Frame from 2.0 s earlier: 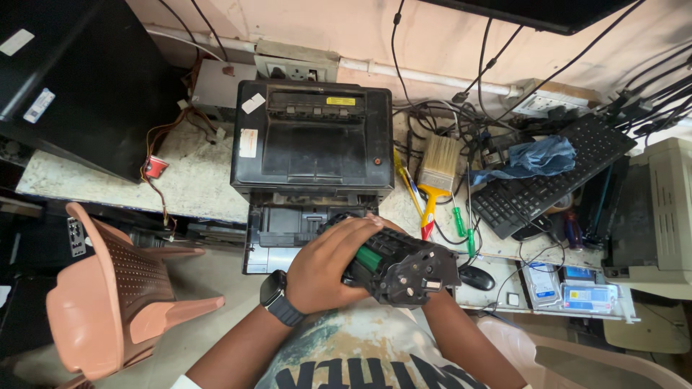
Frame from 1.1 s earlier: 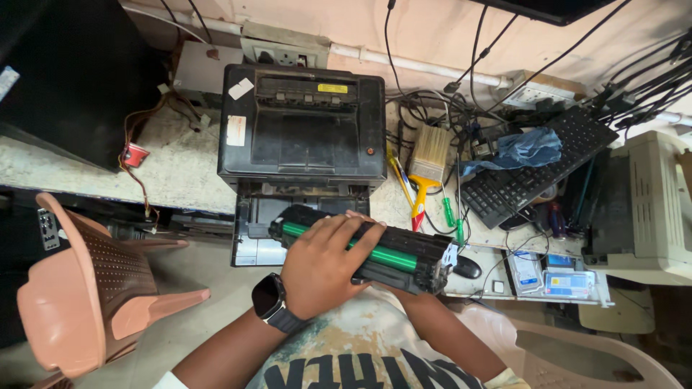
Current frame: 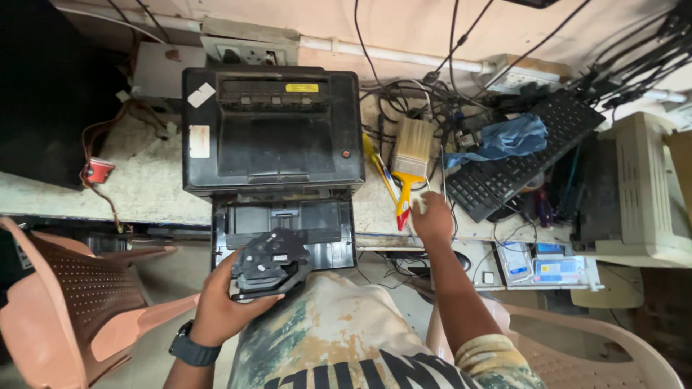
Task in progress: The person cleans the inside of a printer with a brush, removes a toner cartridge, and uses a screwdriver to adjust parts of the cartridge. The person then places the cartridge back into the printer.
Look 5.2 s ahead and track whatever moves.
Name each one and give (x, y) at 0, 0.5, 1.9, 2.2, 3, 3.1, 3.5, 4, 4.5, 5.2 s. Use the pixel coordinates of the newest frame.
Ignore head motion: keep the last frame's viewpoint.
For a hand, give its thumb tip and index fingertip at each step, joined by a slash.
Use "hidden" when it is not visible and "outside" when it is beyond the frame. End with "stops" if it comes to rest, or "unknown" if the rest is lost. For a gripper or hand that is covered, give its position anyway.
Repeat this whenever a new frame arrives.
black toner cartridge with green drum: (270, 265) (253, 254) (294, 247) (295, 245) (295, 244) (294, 242) (284, 242) (284, 241) (288, 239) (293, 234)
long yellow screwdriver: (381, 171) (372, 164) (211, 207) (144, 211) outside outside outside outside outside outside
left hand: (277, 296)/(257, 250) (269, 280)/(237, 236) (288, 273)/(283, 224) (289, 273)/(282, 223) (291, 272)/(281, 221) (291, 270)/(280, 219) (292, 267)/(277, 215) stops
right hand: (416, 202)/(423, 197) (381, 186)/(390, 185) (375, 258)/(386, 245) (317, 252)/(334, 239) (283, 224)/(285, 216) (257, 223)/(258, 221) (211, 244)/(232, 250) (210, 236)/(245, 242) (226, 213)/(229, 193) (229, 209)/(228, 178)

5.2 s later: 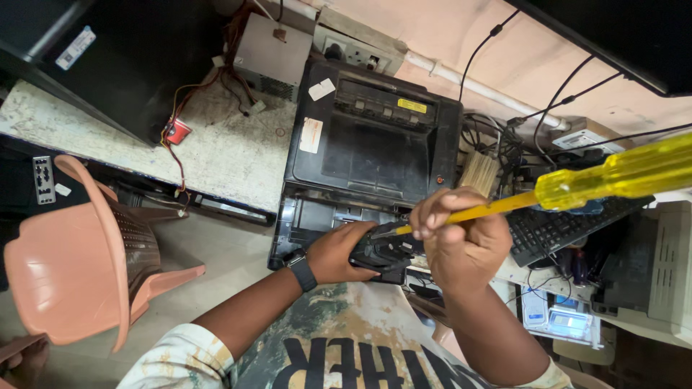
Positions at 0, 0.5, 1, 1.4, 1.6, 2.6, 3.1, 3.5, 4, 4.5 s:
long yellow screwdriver: (506, 205) (499, 220) (501, 205) (495, 211) (495, 213) (494, 218) (491, 223) (493, 217) (500, 225) (507, 216)
right hand: (453, 233)/(450, 202) (446, 234)/(457, 215) (437, 221)/(446, 197) (434, 230)/(460, 211) (436, 229)/(453, 209) (435, 234)/(444, 216) (422, 237)/(441, 216) (429, 237)/(450, 210) (429, 239)/(444, 212) (439, 236)/(457, 209)

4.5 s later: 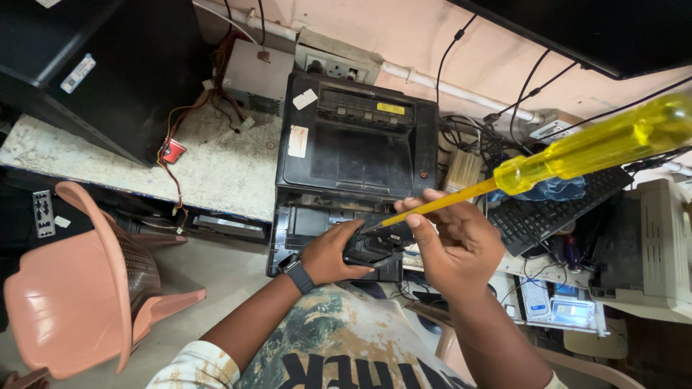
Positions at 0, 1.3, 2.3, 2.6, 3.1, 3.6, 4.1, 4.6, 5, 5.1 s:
black toner cartridge with green drum: (376, 242) (375, 243) (377, 240) (376, 239) (379, 240) (372, 242) (361, 247) (373, 244) stops
long yellow screwdriver: (471, 191) (489, 200) (501, 227) (507, 226) (517, 244) (382, 197) (347, 221) (469, 185) (451, 227) (450, 226)
right hand: (415, 217)/(428, 191) (413, 222)/(435, 191) (411, 223)/(424, 197) (419, 228)/(427, 188) (433, 235)/(431, 200) (380, 222)/(392, 208) (361, 233)/(364, 224) (450, 202)/(456, 200) (436, 241)/(437, 247) (434, 240)/(436, 246)

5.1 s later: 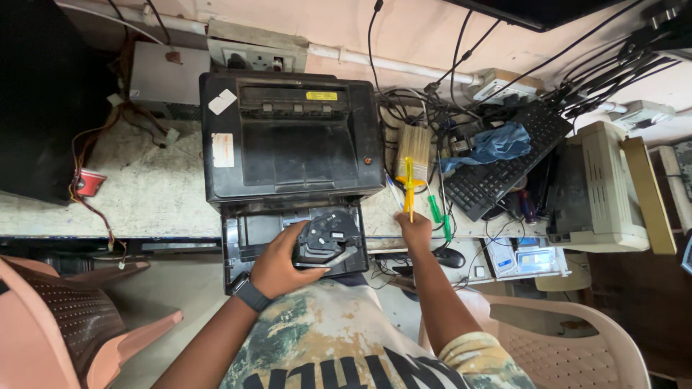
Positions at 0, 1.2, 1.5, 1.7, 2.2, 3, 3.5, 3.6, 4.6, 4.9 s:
long yellow screwdriver: (410, 198) (533, 192) (485, 192) (470, 182) (459, 192) (427, 195) (430, 190) (421, 193) (433, 180) (437, 216)
right hand: (397, 215)/(400, 220) (526, 208)/(471, 215) (470, 209)/(423, 210) (456, 198)/(412, 202) (441, 210)/(403, 210) (420, 209)/(380, 237) (397, 220)/(387, 194) (385, 218)/(382, 196) (411, 203)/(384, 212) (427, 227)/(402, 207)

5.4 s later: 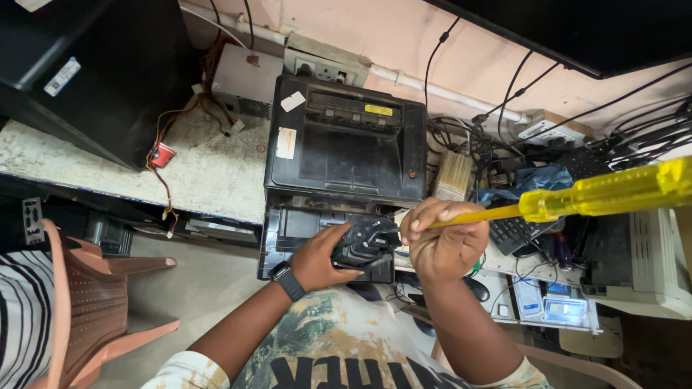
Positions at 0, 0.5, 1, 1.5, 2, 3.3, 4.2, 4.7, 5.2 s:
long yellow screwdriver: (493, 214) (490, 197) (448, 189) (452, 188) (452, 197) (442, 199) (456, 188) (450, 185) (456, 189)
right hand: (467, 225)/(447, 211) (439, 216)/(450, 202) (424, 218)/(406, 198) (426, 218)/(422, 204) (414, 224)/(428, 209) (414, 229)/(407, 212) (421, 223)/(421, 208) (404, 223)/(399, 206) (417, 225)/(400, 201)

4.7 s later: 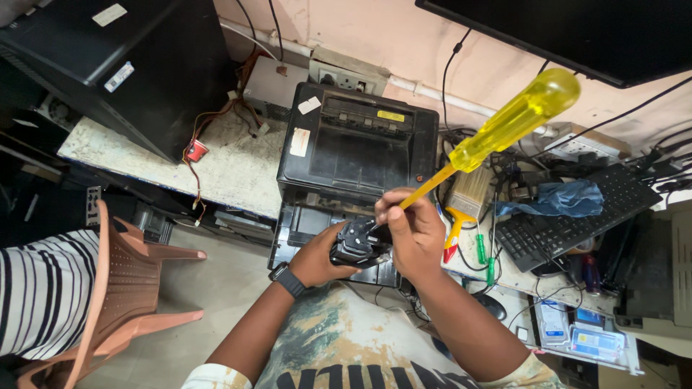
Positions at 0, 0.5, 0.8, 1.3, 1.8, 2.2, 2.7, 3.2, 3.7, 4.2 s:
long yellow screwdriver: (437, 179) (441, 184) (461, 180) (541, 169) (517, 236) (501, 255) (504, 259) (477, 287) (439, 306) (447, 284)
right hand: (390, 214)/(389, 199) (402, 215)/(388, 193) (413, 214)/(399, 192) (494, 194)/(483, 176) (498, 227)/(493, 222) (473, 242)/(473, 240) (475, 244)/(474, 241) (455, 258)/(460, 256) (434, 272)/(432, 266) (432, 254)/(416, 247)

